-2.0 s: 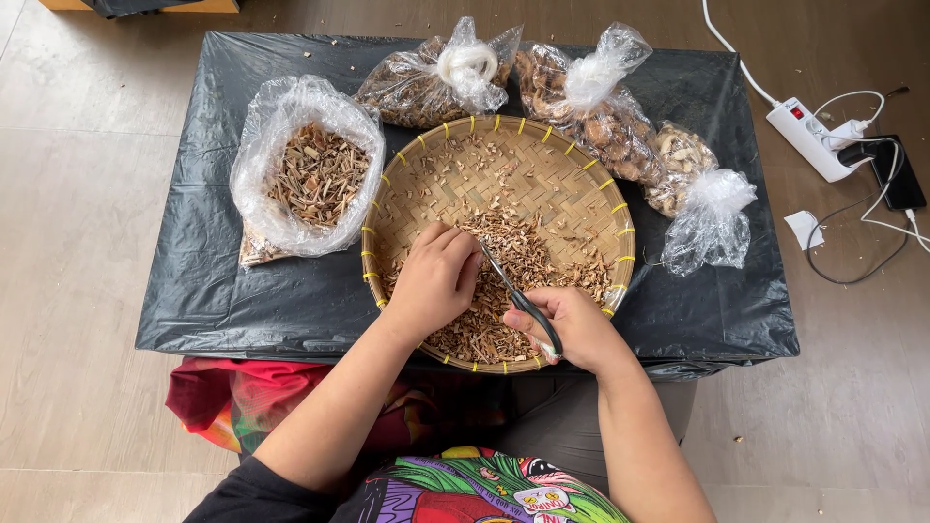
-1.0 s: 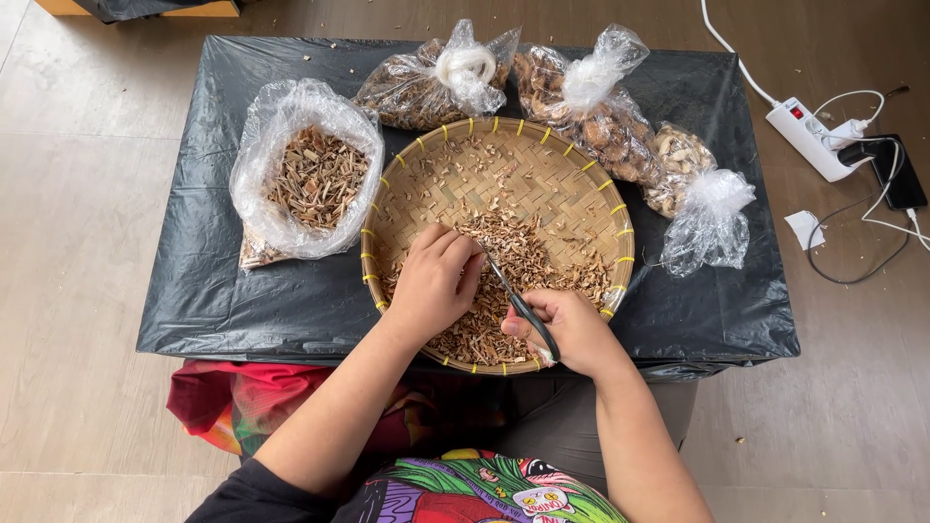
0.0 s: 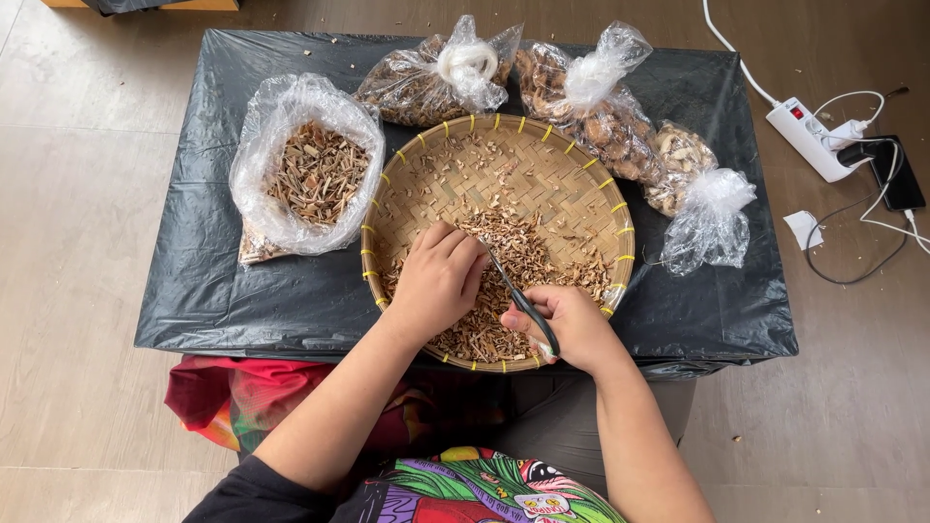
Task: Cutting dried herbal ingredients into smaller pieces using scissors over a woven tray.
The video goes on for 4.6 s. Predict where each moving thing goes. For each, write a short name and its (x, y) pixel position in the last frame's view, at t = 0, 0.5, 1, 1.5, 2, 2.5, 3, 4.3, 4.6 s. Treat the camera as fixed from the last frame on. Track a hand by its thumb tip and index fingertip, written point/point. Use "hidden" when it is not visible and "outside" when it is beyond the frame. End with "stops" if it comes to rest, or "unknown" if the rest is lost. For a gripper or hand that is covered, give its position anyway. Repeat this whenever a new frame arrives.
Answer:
black-handled scissors: (514, 292) (520, 294) (492, 287) (476, 293) (478, 293) (480, 290) (496, 280) stops
small dried herb piece: hidden hidden hidden hidden hidden (369, 235) (444, 249) (467, 248) (467, 250)
left hand: (488, 256)/(477, 257) (469, 257)/(473, 249) (413, 247)/(417, 241) (298, 210)/(296, 202) (300, 205)/(295, 200) (363, 242)/(373, 236) (438, 249)/(446, 243) (472, 250)/(468, 242) (472, 254)/(469, 250)
right hand: (510, 319)/(513, 318) (509, 325)/(530, 296) (478, 317)/(511, 288) (478, 330)/(494, 283) (476, 333)/(496, 283) (480, 323)/(498, 281) (485, 313)/(512, 280) stops

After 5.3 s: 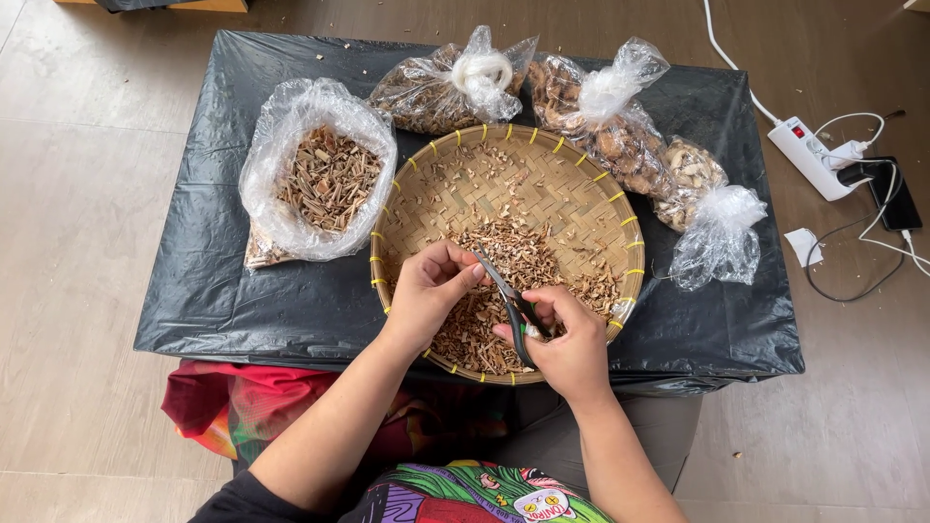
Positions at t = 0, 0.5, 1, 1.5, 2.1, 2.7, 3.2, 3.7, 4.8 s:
left hand: (487, 269)/(483, 265) (484, 265)/(481, 256) (489, 278)/(482, 273) (484, 265)/(480, 258) (481, 260)/(474, 247) (481, 260)/(474, 247) (475, 256)/(469, 244) stops
right hand: (498, 326)/(525, 302) (499, 325)/(526, 301) (498, 329)/(529, 300) (500, 327)/(527, 299) (500, 326)/(525, 300) (501, 325)/(526, 301) (501, 325)/(534, 297) (504, 345)/(525, 314) (503, 347)/(523, 316)

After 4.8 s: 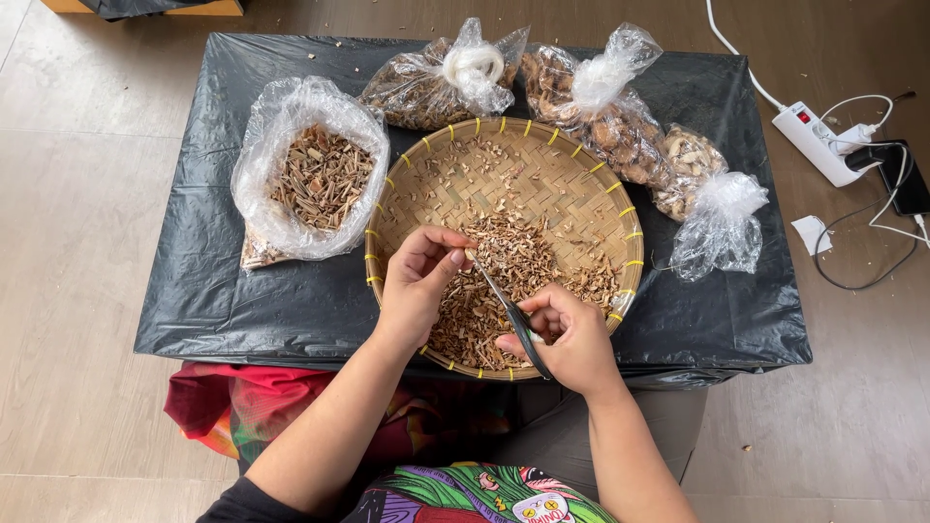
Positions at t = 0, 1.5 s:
left hand: (461, 251)/(463, 242) (468, 269)/(466, 246)

